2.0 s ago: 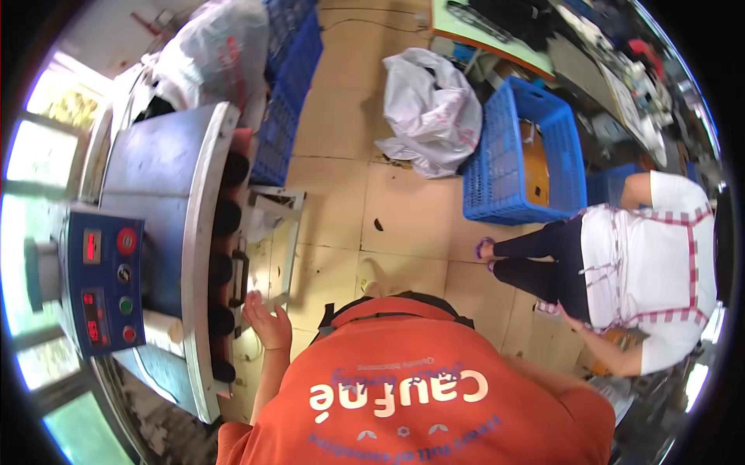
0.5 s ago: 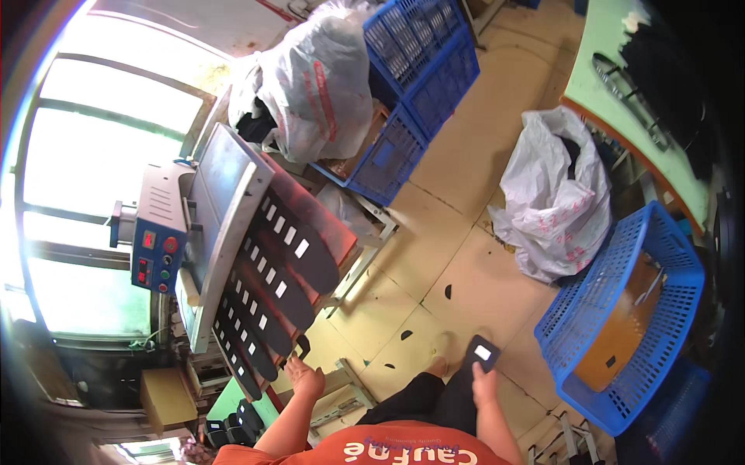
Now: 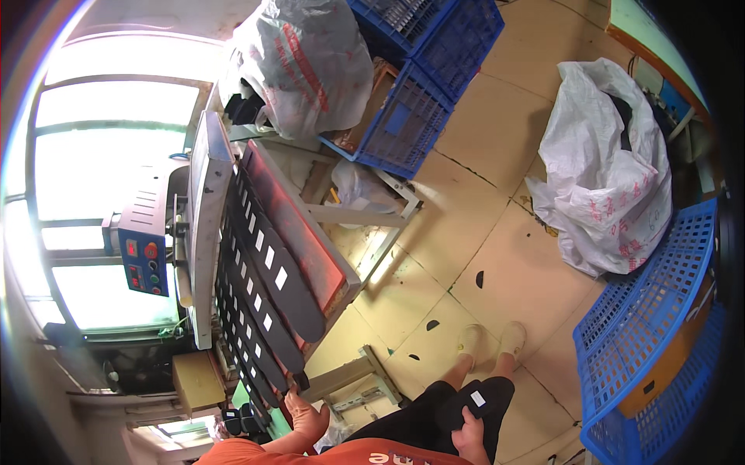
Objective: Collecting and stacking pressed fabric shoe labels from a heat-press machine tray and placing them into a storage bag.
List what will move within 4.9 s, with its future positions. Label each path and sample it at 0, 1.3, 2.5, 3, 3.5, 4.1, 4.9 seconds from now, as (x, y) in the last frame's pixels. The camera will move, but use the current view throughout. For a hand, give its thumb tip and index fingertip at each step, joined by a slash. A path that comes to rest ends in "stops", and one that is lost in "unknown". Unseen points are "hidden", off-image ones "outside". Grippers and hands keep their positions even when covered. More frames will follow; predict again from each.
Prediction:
red heat-press tray: (279, 279) (259, 314) stops
single black fabric piece with white label: (471, 405) (515, 217) (237, 14) (263, 58) (240, 33) outside hidden
translucent plastic bag of black fabric: (300, 64) (300, 64) (300, 64) (292, 78) (267, 61) (206, 45) hidden
left hand: (325, 408)/(293, 386) (341, 388)/(319, 371) (260, 135)/(269, 135) (264, 138)/(275, 139) (258, 104)/(260, 104) (204, 41)/(202, 46) outside
right hand: (466, 407)/(466, 400) (514, 220)/(513, 211) (231, 11)/(235, 15) (257, 58)/(261, 56) (233, 33)/(237, 36) outside unknown

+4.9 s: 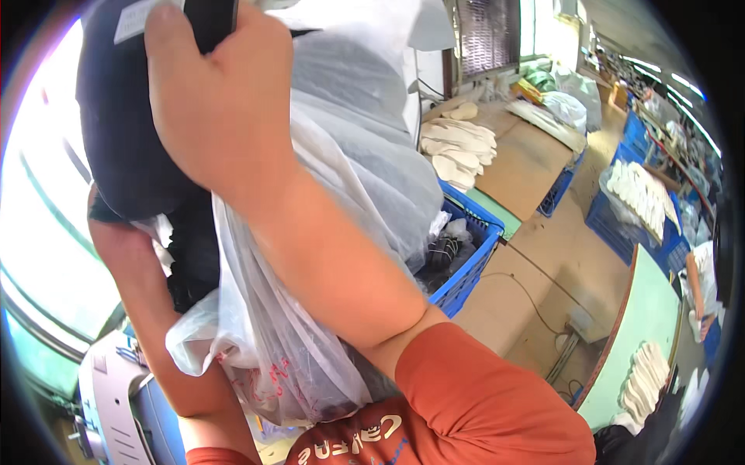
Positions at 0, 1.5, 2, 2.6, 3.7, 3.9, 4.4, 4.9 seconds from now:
single black fabric piece with white label: (140, 105) (427, 127) (393, 269) outside hidden hidden hidden hidden
translucent plastic bag of black fabric: (320, 221) (396, 216) (317, 288) outside stops
left hand: (106, 180)/(114, 161) (314, 158)/(300, 137) (315, 356)/(289, 343) outside unknown
right hand: (165, 30)/(177, 65) (431, 122)/(437, 131) (437, 238)/(384, 227) outside outside outside outside outside

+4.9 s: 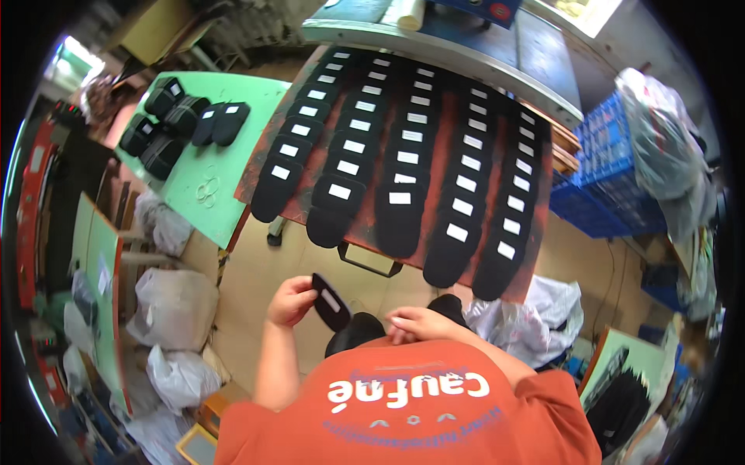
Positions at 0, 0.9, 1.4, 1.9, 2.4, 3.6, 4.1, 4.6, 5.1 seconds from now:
single black fabric piece with white label: (331, 302) (302, 308) (241, 227) (213, 197) (210, 180) stops
stack of black labelled fabric pieces: hidden hidden hidden hidden (404, 173) (358, 133) (373, 173) (335, 137) (318, 134)
left hand: (310, 297)/(318, 288) (290, 290)/(297, 291) (226, 221)/(231, 222) (197, 190)/(195, 189) (412, 126)/(412, 122) (341, 69)/(339, 75) (299, 121)/(306, 131) (314, 138)/(330, 124) (311, 91)/(333, 93)
right hand: (396, 317)/(390, 322) (383, 255)/(403, 229) (387, 232)/(401, 200) (380, 240)/(396, 209) (387, 240)/(413, 208) (348, 153)/(380, 133) (385, 191)/(389, 175) (325, 164)/(351, 143) (325, 176)/(340, 121)

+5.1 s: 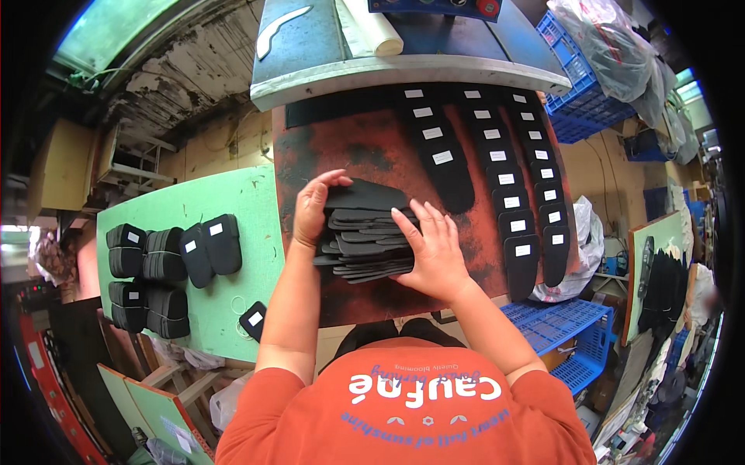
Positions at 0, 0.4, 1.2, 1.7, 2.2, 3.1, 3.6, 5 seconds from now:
white woven sack with red print: (582, 250) (582, 250) (582, 250) (582, 250) (582, 250) (577, 260) (560, 269) (596, 306)
stack of black labelled fabric pieces: (367, 232) (378, 225) (372, 236) (351, 262) (525, 289) (570, 363) (573, 291) hidden
white rubber band: hidden hidden (239, 302) (340, 308) (518, 299) (567, 362) hidden hidden
left hand: (328, 185)/(344, 170) (321, 183)/(351, 167) (232, 295)/(228, 296) (307, 256)/(307, 241) (469, 333)/(488, 333) (560, 273)/(564, 267) (541, 304)/(532, 290) (582, 237)/(574, 242)
right hand: (396, 270)/(391, 212) (398, 261)/(393, 198) (392, 262)/(382, 193) (406, 283)/(353, 256) (518, 309)/(540, 255) (574, 365)/(572, 354) (569, 289)/(576, 297) (602, 316)/(604, 317)

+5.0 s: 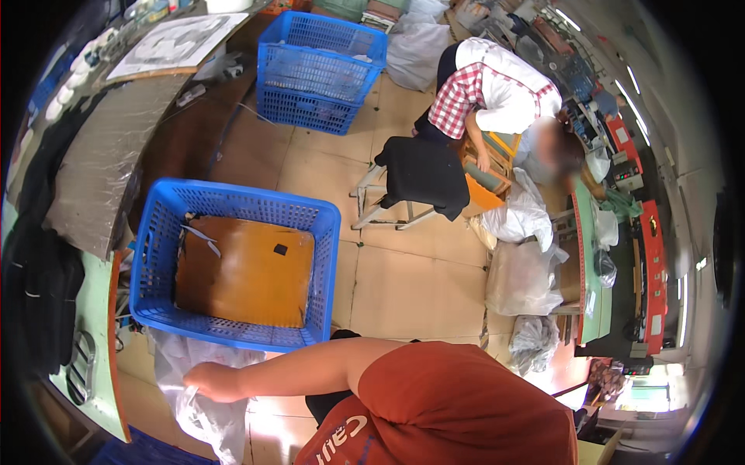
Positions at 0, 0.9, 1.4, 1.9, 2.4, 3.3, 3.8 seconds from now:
white woven sack with red print: (209, 401) outside (92, 443) hidden (255, 293) (270, 276) (216, 271)
right hand: (198, 389)/(192, 385) outside unknown

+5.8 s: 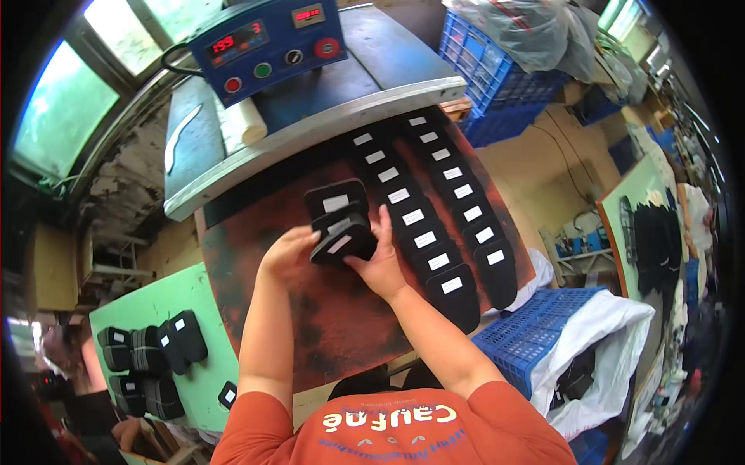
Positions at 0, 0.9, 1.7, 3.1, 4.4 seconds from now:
stack of black labelled fabric pieces: (341, 223) (477, 246) (527, 271) (432, 251) (444, 261)
black fabric piece with white label: (363, 145) (382, 149) (450, 188) hidden hidden
left hand: (320, 227)/(333, 232) (363, 155)/(343, 156) (428, 216)/(427, 214) (381, 206)/(400, 205) (447, 258)/(423, 218)
right hand: (349, 256)/(381, 211) (491, 291)/(507, 232) (537, 303)/(526, 259) (455, 287)/(485, 216) (454, 285)/(439, 228)

